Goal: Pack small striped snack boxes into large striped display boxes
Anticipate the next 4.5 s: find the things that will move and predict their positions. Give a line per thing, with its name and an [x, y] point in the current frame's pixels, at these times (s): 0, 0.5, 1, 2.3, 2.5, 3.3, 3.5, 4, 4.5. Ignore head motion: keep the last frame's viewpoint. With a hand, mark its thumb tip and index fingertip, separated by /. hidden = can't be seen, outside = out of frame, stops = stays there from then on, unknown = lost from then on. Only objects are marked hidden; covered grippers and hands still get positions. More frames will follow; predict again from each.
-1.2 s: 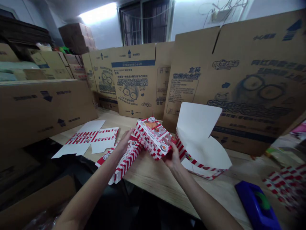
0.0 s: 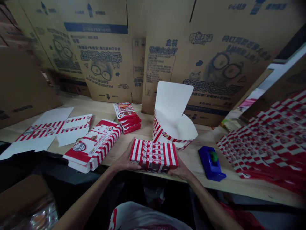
large red-and-white striped display box: [173, 128] [173, 128] [173, 128] [173, 128] [173, 128] [171, 135] [172, 138] stops
stack of small striped snack boxes: [153, 155] [153, 156] [148, 157] [146, 159] [146, 157] [178, 113] [174, 126] [170, 132] [170, 135]
left hand: [140, 168]/[134, 138] [139, 170]/[136, 142] [140, 170]/[137, 143] [137, 171]/[133, 144] [135, 169]/[130, 140] [152, 125]/[156, 125] [153, 126]/[157, 124] [154, 144]/[160, 148] [153, 139]/[168, 143]
right hand: [168, 173]/[171, 144] [167, 180]/[169, 149] [161, 177]/[154, 142] [159, 169]/[149, 147] [160, 166]/[151, 144] [184, 122]/[187, 105] [181, 131]/[177, 118] [175, 139]/[171, 126] [170, 139]/[168, 129]

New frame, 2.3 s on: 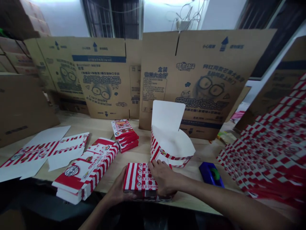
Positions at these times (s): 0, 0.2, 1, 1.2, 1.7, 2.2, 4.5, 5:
large red-and-white striped display box: [171, 146] [171, 146] [169, 152] [171, 154] [170, 156] [171, 156] [170, 152] [170, 152]
stack of small striped snack boxes: [144, 181] [144, 178] [174, 129] [171, 142] [168, 149] [168, 152] [170, 148] [170, 148]
stack of small striped snack boxes: [125, 134] [125, 134] [125, 134] [125, 134] [125, 134] [125, 134] [119, 147] [138, 177]
left hand: [136, 196]/[131, 163] [133, 193]/[128, 158] [150, 142]/[154, 141] [151, 142]/[155, 140] [153, 162]/[159, 166] [152, 156]/[167, 160] [103, 137]/[103, 137] [116, 195]/[122, 173]
right hand: [159, 191]/[148, 165] [160, 188]/[149, 163] [181, 137]/[182, 121] [179, 146]/[174, 133] [174, 155]/[169, 141] [169, 155]/[166, 145] [132, 149]/[131, 154] [155, 192]/[162, 158]

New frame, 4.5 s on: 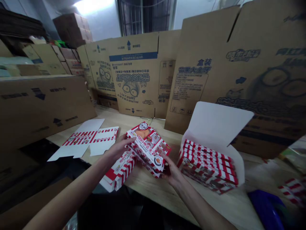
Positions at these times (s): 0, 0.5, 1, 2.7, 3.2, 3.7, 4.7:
large red-and-white striped display box: [209, 171] [209, 171] [209, 171] [209, 171] [209, 171] [216, 167] [211, 168]
stack of small striped snack boxes: [148, 148] [168, 188] [176, 186] [171, 183] [172, 180] [206, 192] [218, 204]
left hand: [136, 137]/[134, 136] [147, 203]/[152, 178] [158, 201]/[157, 165] [156, 195]/[155, 161] [149, 211]/[154, 166] [208, 149]/[207, 144] [217, 188]/[206, 157]
right hand: [161, 154]/[159, 158] [193, 215]/[198, 172] [193, 226]/[195, 181] [186, 211]/[178, 167] [187, 179]/[176, 171] [230, 211]/[212, 185] outside/[223, 185]

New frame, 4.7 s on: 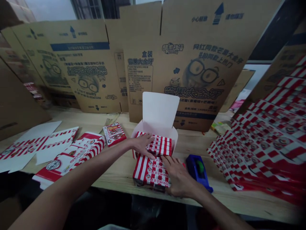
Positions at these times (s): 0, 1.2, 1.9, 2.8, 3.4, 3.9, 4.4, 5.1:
large red-and-white striped display box: [155, 147] [157, 157] [158, 158] [157, 156] [147, 150] [150, 151] [146, 153] [144, 152]
stack of small striped snack boxes: [154, 144] [158, 154] [159, 153] [157, 153] [147, 151] [147, 151] [147, 151] hidden
stack of small striped snack boxes: [155, 172] [141, 131] [137, 130] [135, 133] [148, 134] [146, 132] [146, 132] hidden
left hand: [153, 161]/[154, 139] [156, 162]/[154, 143] [154, 161]/[153, 144] [158, 168]/[154, 144] [133, 143]/[134, 137] [135, 130]/[142, 130] [133, 137]/[135, 133] [133, 139]/[137, 132]
right hand: [168, 188]/[160, 157] [163, 125]/[154, 116] [159, 127]/[151, 115] [149, 132]/[147, 121] [142, 141]/[143, 130] unknown

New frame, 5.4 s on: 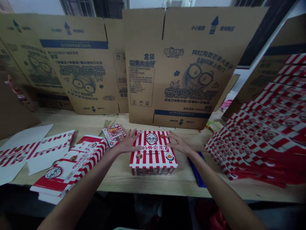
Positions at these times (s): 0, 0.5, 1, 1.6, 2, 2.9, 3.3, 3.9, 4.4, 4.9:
left hand: [142, 143]/[141, 135] [146, 169]/[147, 150] [146, 166]/[147, 153] [149, 163]/[149, 151] [145, 165]/[149, 154] [154, 168]/[161, 159] [154, 168]/[161, 160] [147, 163]/[151, 158] [150, 161]/[153, 155] [150, 161]/[153, 155]
right hand: [167, 142]/[164, 137] [163, 172]/[159, 149] [161, 167]/[158, 152] [169, 159]/[161, 149] [170, 166]/[161, 153] [175, 174]/[172, 153] [175, 172]/[170, 160] [170, 164]/[165, 159] [202, 167]/[201, 162] [206, 173]/[207, 176]

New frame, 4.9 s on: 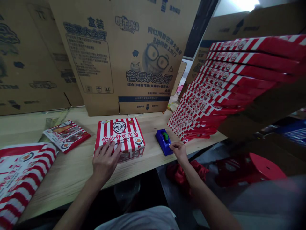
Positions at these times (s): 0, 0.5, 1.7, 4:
large red-and-white striped display box: [120, 139] [120, 139] [121, 140] outside
left hand: [120, 151]/[121, 145] [120, 152]/[122, 144] [123, 149]/[120, 145] outside
right hand: [169, 145]/[170, 147] [172, 153]/[172, 155] [125, 148]/[126, 147] outside

